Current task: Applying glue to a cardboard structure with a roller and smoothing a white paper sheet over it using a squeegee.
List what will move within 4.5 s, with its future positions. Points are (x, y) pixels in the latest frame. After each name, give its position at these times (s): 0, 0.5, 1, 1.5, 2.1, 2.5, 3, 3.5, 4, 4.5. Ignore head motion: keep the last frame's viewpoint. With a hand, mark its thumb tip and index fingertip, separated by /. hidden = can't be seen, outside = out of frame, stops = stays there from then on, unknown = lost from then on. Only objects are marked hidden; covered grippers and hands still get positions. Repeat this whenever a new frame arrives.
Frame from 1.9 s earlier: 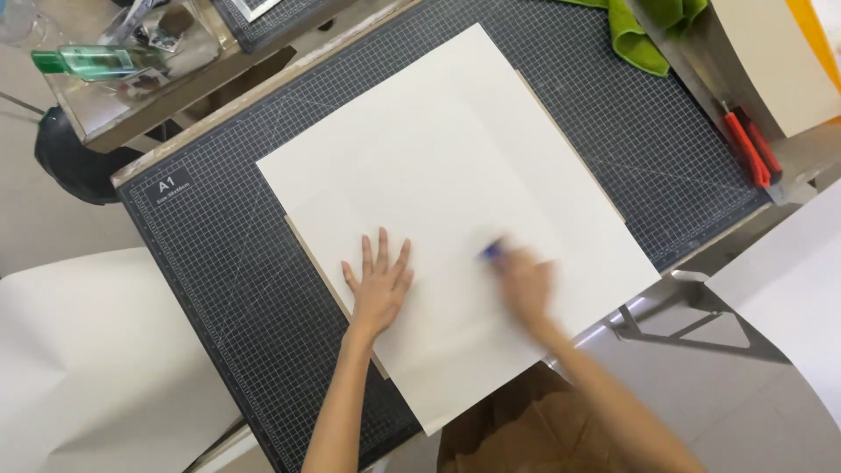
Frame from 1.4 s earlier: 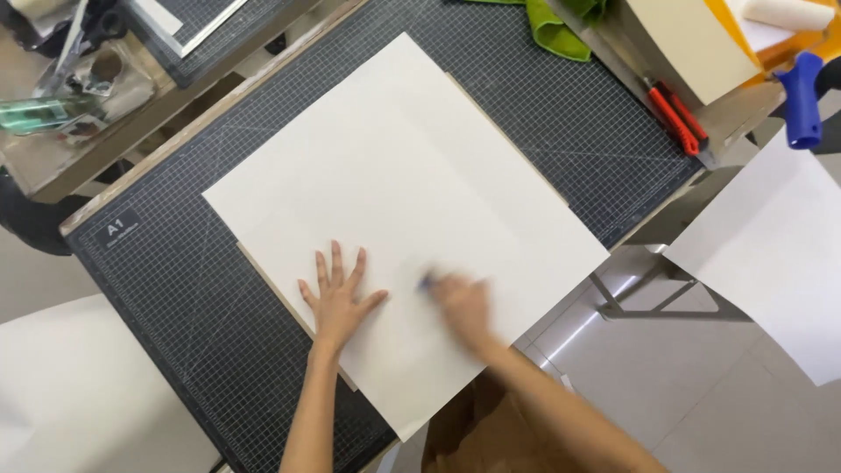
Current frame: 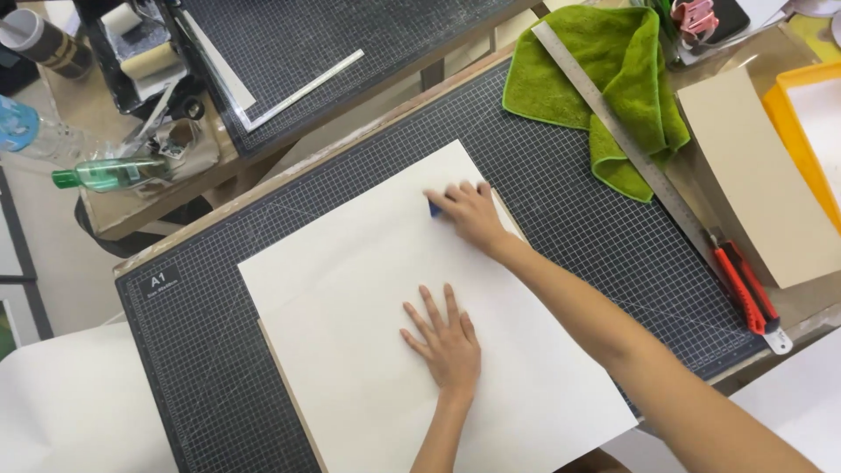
blue squeegee: (439, 206) (507, 278) (478, 274) (386, 280) (257, 306) (324, 270) (429, 211) (493, 180) (428, 213) (479, 198)
left hand: (462, 314)/(447, 285) (463, 315)/(445, 285) (466, 312)/(440, 285) (371, 325)/(302, 349) (359, 323)/(293, 350) stops
right hand: (450, 219)/(429, 202) (518, 277)/(494, 270) (491, 265)/(461, 265) (390, 281)/(376, 287) (261, 314)/(236, 304) (328, 280)/(304, 264) (433, 217)/(409, 206) (498, 182)/(473, 169) (427, 220)/(437, 193) (465, 204)/(480, 178)

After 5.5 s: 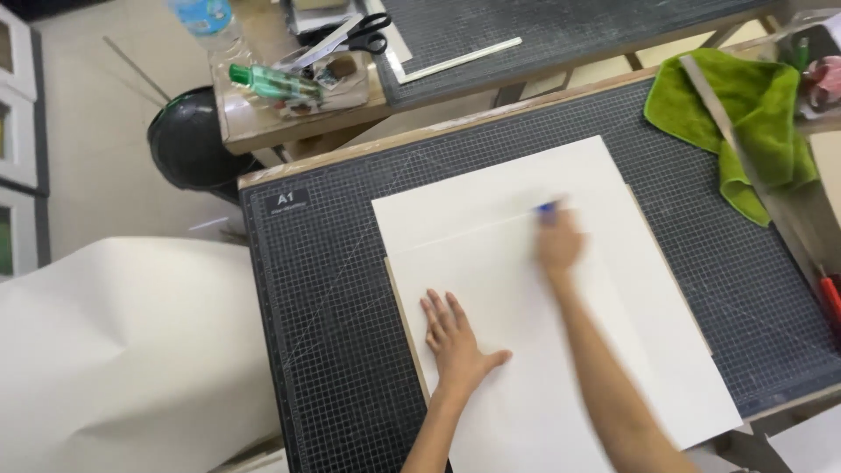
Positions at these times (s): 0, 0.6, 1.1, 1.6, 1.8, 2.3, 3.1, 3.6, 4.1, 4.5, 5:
blue squeegee: (548, 213) (544, 220) (572, 292) (622, 354) (510, 395) (741, 353) (651, 384) (588, 406) (506, 437) (468, 447) (638, 342)
left hand: (511, 352)/(447, 293) (479, 323)/(447, 296) (475, 334)/(469, 304) (494, 339)/(497, 317) (491, 340)/(491, 312) (514, 352)/(496, 307) (514, 349)/(488, 303) (509, 349)/(486, 303) (514, 350)/(489, 303) (512, 347)/(488, 301) (482, 347)/(485, 297)
right hand: (537, 218)/(555, 201) (543, 228)/(541, 218) (572, 298)/(572, 286) (622, 355)/(615, 341) (524, 400)/(512, 373) (733, 361)/(754, 337) (662, 397)/(644, 386) (591, 424)/(576, 407) (509, 455)/(493, 438) (459, 472)/(448, 458) (615, 349)/(640, 334)

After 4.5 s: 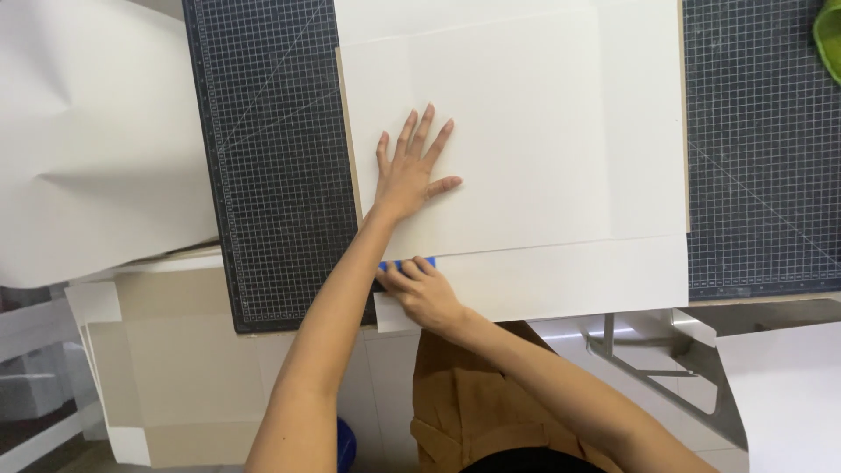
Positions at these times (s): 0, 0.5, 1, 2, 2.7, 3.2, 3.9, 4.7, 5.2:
blue squeegee: (401, 271) (616, 204) (591, 233) (527, 203) (631, 185) (656, 197) (656, 260) (647, 222) (663, 201)
white paper sheet on cardboard backing: (515, 134) (515, 134) (515, 134) (515, 134) (488, 119) (483, 107) (498, 118) (505, 86) (490, 83)
left hand: (466, 179)/(454, 125) (440, 180)/(454, 124) (446, 157)/(450, 124) (452, 162)/(451, 124) (595, 250)/(618, 211) (495, 264)/(511, 228) (430, 268)/(438, 233) (429, 207)/(430, 178) (482, 219)/(497, 187)
right hand: (386, 289)/(379, 275) (587, 209)/(621, 196) (560, 230)/(591, 221) (526, 213)/(543, 193) (623, 195)/(629, 172) (644, 193)/(665, 160) (653, 243)/(684, 215) (638, 221)/(668, 195) (634, 203)/(673, 184)

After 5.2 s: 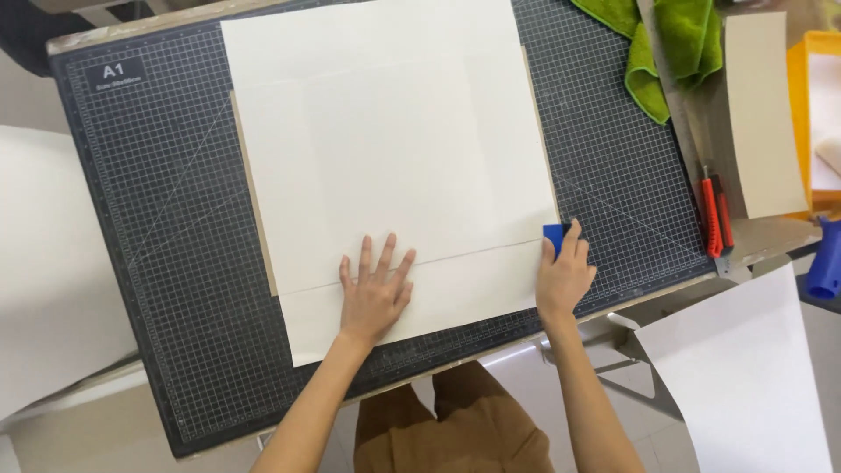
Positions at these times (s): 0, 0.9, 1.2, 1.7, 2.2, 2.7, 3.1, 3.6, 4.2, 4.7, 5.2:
blue squeegee: (557, 238) (502, 252) (481, 250) (354, 255) (319, 253) (305, 244) (291, 262) (250, 166) (254, 224) (253, 155) (292, 86)
left hand: (410, 284)/(417, 252) (409, 282)/(417, 250) (405, 282)/(412, 250) (363, 359)/(371, 322) (345, 381)/(357, 348) (343, 377)/(352, 352) (353, 341)/(370, 320) (357, 318)/(370, 288) (358, 320)/(362, 279) stops
right hand: (536, 243)/(561, 223) (496, 252)/(516, 235) (477, 259)/(492, 237) (376, 264)/(371, 238) (326, 257)/(334, 229) (308, 255)/(320, 227) (297, 259)/(275, 245) (279, 166)/(235, 142) (287, 210)/(239, 199) (284, 156)/(242, 138) (304, 103)/(283, 76)

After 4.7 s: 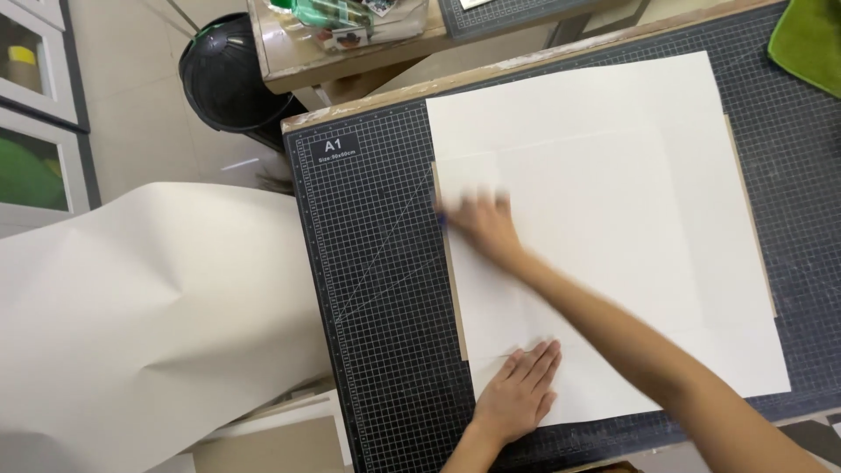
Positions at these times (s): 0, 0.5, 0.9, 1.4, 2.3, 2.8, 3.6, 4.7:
blue squeegee: (447, 218) (489, 155) (509, 195) (517, 258) (533, 139) (592, 310) (534, 360) (514, 209)
white paper sheet on cardboard backing: (598, 234) (598, 234) (598, 234) (598, 234) (598, 234) (613, 249) (599, 286) (590, 277)
left hand: (556, 392)/(560, 354) (557, 394)/(561, 353) (558, 394)/(566, 356) (558, 393)/(566, 355) (495, 331)/(474, 306) (505, 309)/(465, 282) (510, 363)/(467, 336) (499, 365)/(455, 334)
right hand: (474, 220)/(441, 204) (497, 170)/(483, 146) (529, 203)/(508, 188) (542, 253)/(509, 241) (525, 152)/(533, 119) (581, 316)/(607, 290) (532, 369)/(544, 345) (514, 224)/(517, 195)

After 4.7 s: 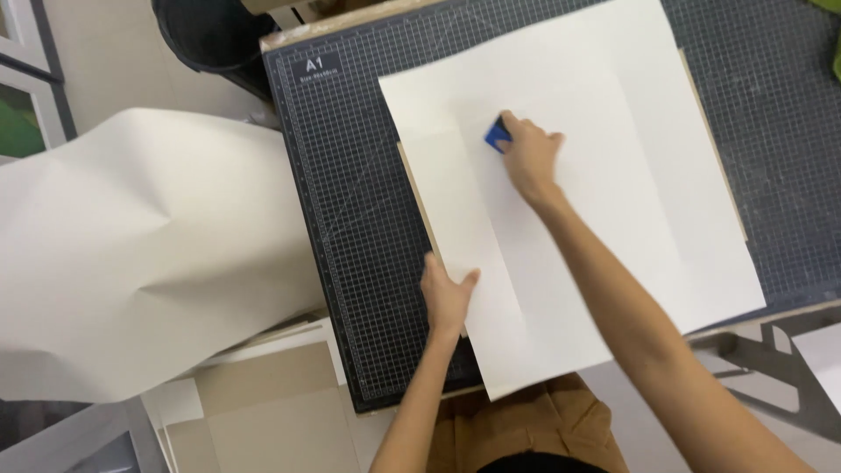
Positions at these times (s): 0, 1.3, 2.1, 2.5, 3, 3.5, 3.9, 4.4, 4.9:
blue squeegee: (499, 134) (516, 296) (515, 296) (463, 113) (468, 112) (434, 111) (443, 110) (583, 80) (626, 149)
left hand: (481, 277)/(440, 252) (488, 300)/(471, 270) (490, 300)/(470, 268) (488, 302)/(468, 273) (489, 299)/(471, 270) (496, 298)/(485, 269) (493, 297)/(495, 271) (499, 297)/(504, 275) (505, 300)/(494, 272)
right hand: (499, 149)/(502, 120) (524, 285)/(506, 281) (523, 284)/(507, 282) (473, 132)/(463, 119) (474, 128)/(465, 114) (436, 118)/(451, 98) (442, 116)/(458, 97) (573, 99)/(590, 76) (609, 167)/(631, 149)

